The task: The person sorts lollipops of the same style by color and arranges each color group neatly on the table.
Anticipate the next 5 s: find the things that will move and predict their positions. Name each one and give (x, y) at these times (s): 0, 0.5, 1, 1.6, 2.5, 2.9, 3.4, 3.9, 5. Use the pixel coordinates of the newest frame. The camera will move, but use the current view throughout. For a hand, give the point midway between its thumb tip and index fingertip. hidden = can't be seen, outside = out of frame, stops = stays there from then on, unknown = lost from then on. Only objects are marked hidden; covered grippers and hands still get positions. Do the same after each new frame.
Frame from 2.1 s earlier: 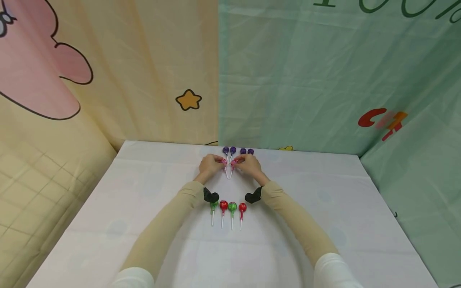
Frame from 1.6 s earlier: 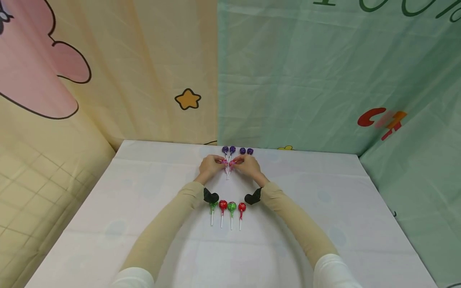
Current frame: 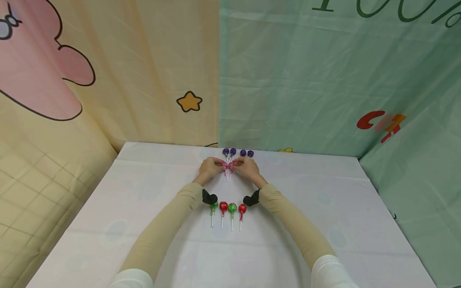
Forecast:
left hand: (223, 165) (223, 166) (223, 165) (222, 165) (219, 164) (215, 166) (213, 179) (215, 191) (224, 205)
right hand: (230, 166) (230, 166) (231, 166) (231, 166) (234, 167) (238, 171) (242, 181) (242, 193) (240, 209)

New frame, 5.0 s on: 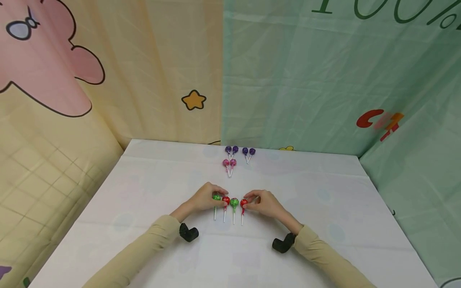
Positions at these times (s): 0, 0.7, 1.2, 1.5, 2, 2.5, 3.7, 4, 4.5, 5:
red lollipop: (225, 202) (226, 201) (225, 190) (224, 181) (224, 177) (226, 178) stops
red lollipop: (244, 204) (244, 202) (244, 189) (240, 180) (236, 177) (234, 178) stops
left hand: (226, 200) (226, 201) (224, 190) (223, 180) (223, 177) (224, 178) (225, 179) (223, 178) (218, 183) (218, 191)
right hand: (242, 204) (242, 202) (243, 188) (238, 180) (234, 177) (233, 179) (233, 179) (236, 179) (240, 188) (239, 196)

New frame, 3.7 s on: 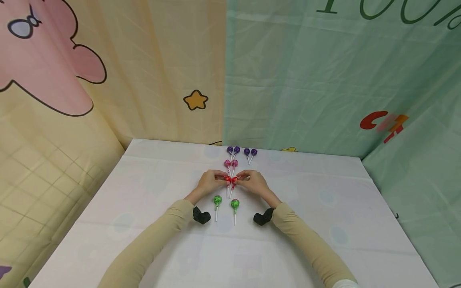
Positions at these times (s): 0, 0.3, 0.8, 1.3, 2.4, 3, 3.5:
green lollipop: (218, 201) (218, 201) (218, 201) (218, 201) (218, 201) (224, 200) (227, 201)
left hand: (226, 179) (225, 179) (220, 184) (219, 191) (219, 201) (224, 201) (226, 201)
right hand: (234, 180) (237, 180) (242, 189) (241, 197) (231, 205) stops

